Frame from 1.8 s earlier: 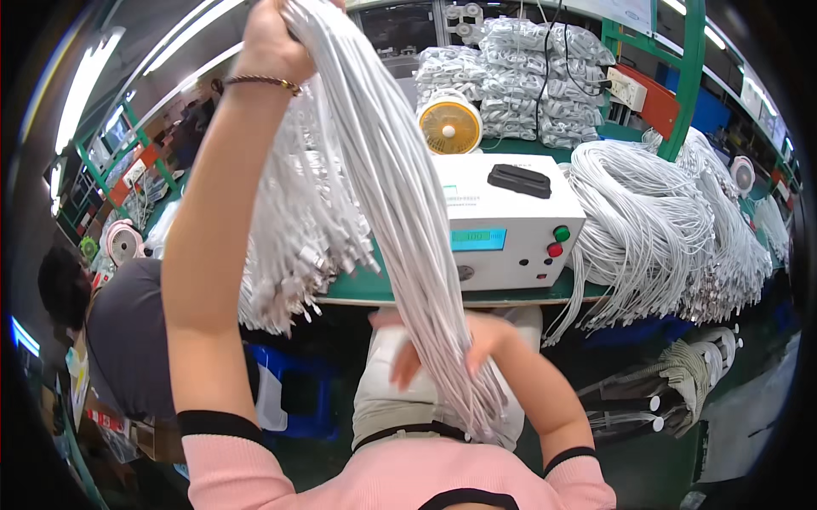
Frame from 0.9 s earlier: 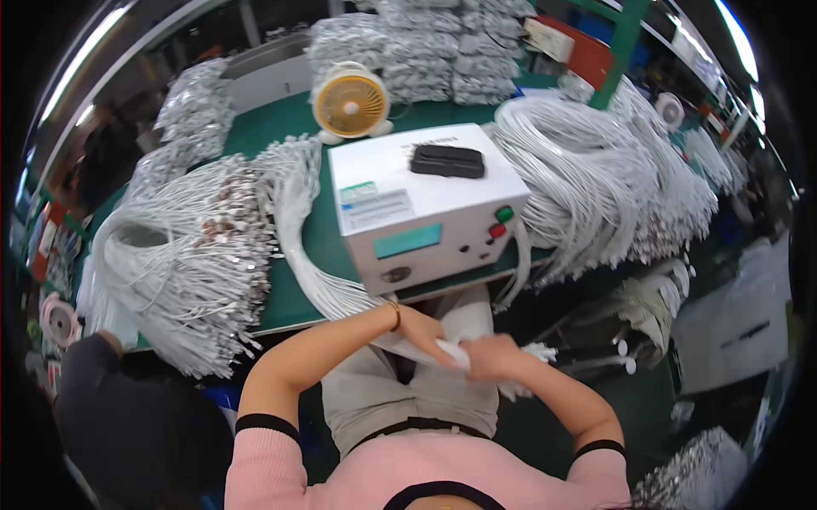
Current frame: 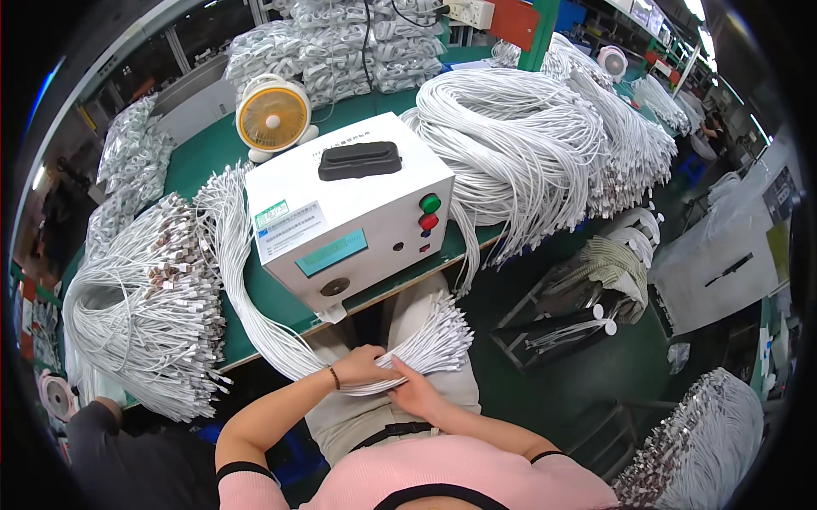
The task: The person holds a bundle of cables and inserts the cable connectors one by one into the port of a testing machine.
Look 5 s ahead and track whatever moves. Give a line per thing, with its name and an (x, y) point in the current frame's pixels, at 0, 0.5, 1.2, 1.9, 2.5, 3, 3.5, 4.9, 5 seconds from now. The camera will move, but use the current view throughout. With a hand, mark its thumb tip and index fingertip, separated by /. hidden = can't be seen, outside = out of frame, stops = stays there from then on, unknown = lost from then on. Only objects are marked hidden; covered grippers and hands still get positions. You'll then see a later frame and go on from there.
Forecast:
bundle of white cables: (291, 351) (295, 354) (286, 352) (301, 382) (277, 365) (303, 338) (301, 336) (298, 326) (302, 328)
left hand: (399, 371)/(391, 369) (396, 352)/(385, 338) (343, 326)/(343, 332) (266, 290)/(251, 294) (362, 392)/(351, 358) (333, 337)/(333, 325) (342, 341)/(334, 324) (332, 330)/(328, 321) (335, 333)/(329, 323)
right hand: (395, 361)/(384, 359) (407, 363)/(395, 355) (395, 364)/(382, 369) (387, 357)/(388, 359) (316, 387)/(284, 354) (335, 321)/(333, 315) (326, 327)/(322, 312) (339, 308)/(337, 314) (338, 315)/(336, 317)

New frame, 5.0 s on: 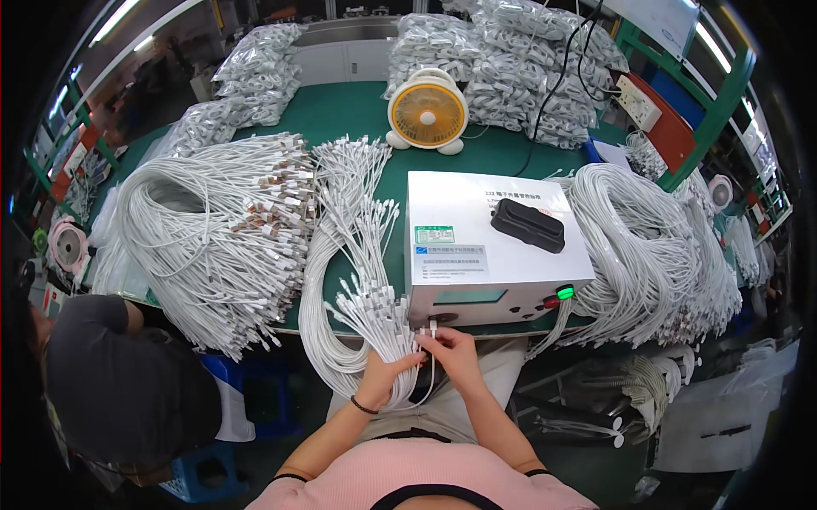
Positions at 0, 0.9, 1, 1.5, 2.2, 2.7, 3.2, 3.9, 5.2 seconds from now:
bundle of white cables: (384, 331) (378, 324) (381, 326) (376, 320) (382, 328) (375, 324) (372, 324) (372, 321) (380, 327)
left hand: (416, 352)/(413, 339) (410, 339)/(406, 327) (414, 347)/(411, 333) (406, 335)/(404, 325) (413, 345)/(408, 329) (399, 331)/(401, 328) (398, 332)/(399, 326) (402, 328)/(399, 319) (412, 344)/(408, 332)
right hand: (424, 336)/(420, 336) (437, 324)/(429, 328) (423, 337)/(417, 341) (434, 329)/(428, 329) (422, 333)/(422, 332) (438, 323)/(433, 328) (431, 334)/(426, 332) (437, 324)/(433, 326) (432, 329)/(428, 330)

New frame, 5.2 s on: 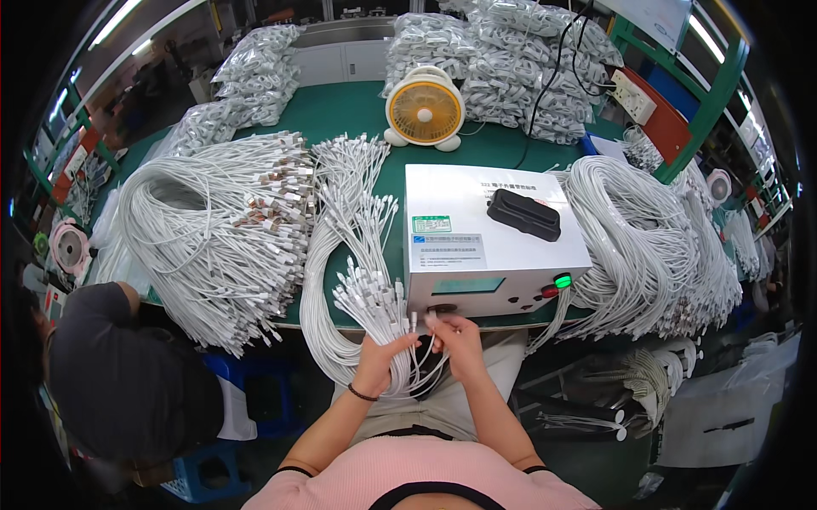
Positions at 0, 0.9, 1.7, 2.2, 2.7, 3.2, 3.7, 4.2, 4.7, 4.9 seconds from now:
left hand: (412, 336)/(408, 324) (412, 331)/(407, 320) (410, 332)/(406, 316) (401, 325)/(399, 317) (401, 320)/(399, 310) (415, 339)/(412, 326) (410, 331)/(405, 318) (411, 340)/(406, 321) (413, 334)/(406, 315) (414, 336)/(410, 323)

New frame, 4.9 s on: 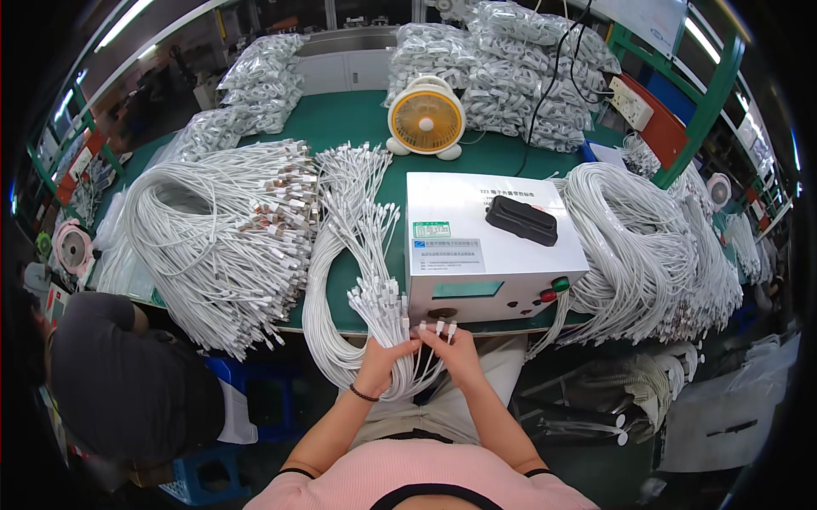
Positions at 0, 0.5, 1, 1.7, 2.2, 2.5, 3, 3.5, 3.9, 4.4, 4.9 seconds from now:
bundle of white cables: (384, 328) (368, 315) (373, 321) (378, 322) (383, 327) (381, 320) (384, 326) (375, 321) (387, 333) (378, 323) (381, 325)
left hand: (415, 339)/(412, 326) (396, 324)/(396, 318) (406, 337)/(403, 319) (411, 336)/(407, 321) (412, 341)/(409, 327) (412, 331)/(408, 319) (412, 336)/(409, 325) (406, 332)/(400, 323) (418, 350)/(414, 337) (410, 339)/(407, 326) (413, 341)/(408, 325)
right hand: (424, 330)/(420, 334) (437, 318)/(433, 321) (427, 325)/(421, 330) (435, 318)/(431, 326) (434, 325)/(432, 328) (434, 319)/(435, 321) (426, 331)/(423, 333) (436, 320)/(434, 325) (422, 328)/(419, 326) (436, 320)/(428, 324) (428, 330)/(426, 333)

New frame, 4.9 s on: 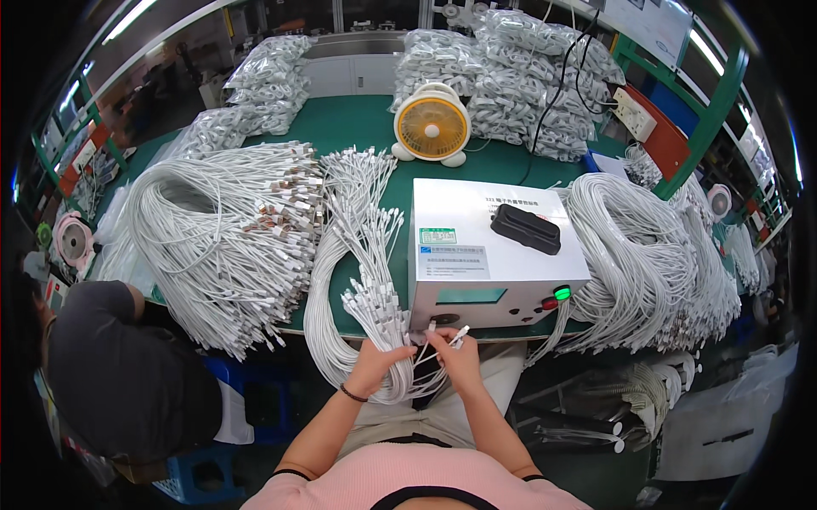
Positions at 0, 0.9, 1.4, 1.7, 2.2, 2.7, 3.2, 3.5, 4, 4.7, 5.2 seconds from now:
right hand: (429, 336)/(426, 339) (425, 336)/(424, 342) (439, 326)/(437, 330) (434, 332)/(432, 333) (438, 327)/(432, 329) (431, 333)/(428, 336) (438, 326)/(436, 329) (424, 338)/(421, 341) (437, 327)/(434, 329) stops

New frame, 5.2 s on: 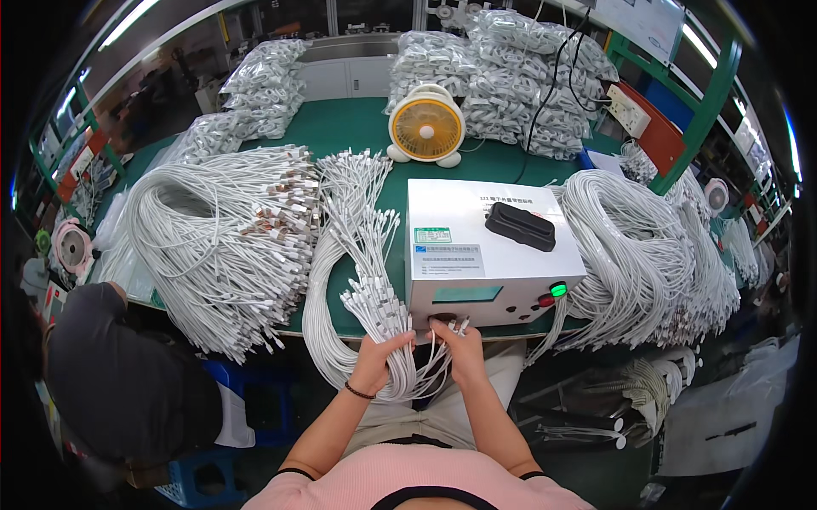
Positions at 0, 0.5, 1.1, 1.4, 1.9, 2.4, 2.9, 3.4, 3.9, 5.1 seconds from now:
left hand: (410, 336)/(405, 321) (409, 339)/(407, 330) (416, 349)/(413, 336) (412, 345)/(409, 333) (411, 339)/(407, 328) (406, 334)/(404, 328) (413, 346)/(411, 334) (411, 338)/(407, 326) (419, 352)/(416, 338) (407, 347)/(405, 339)
right hand: (436, 323)/(433, 323) (436, 333)/(429, 331) (421, 337)/(418, 339) (434, 333)/(433, 332) (434, 328)/(432, 327) (438, 330)/(433, 333) (431, 330)/(428, 337) (435, 327)/(432, 332) (422, 339)/(419, 341) (435, 331)/(429, 332)

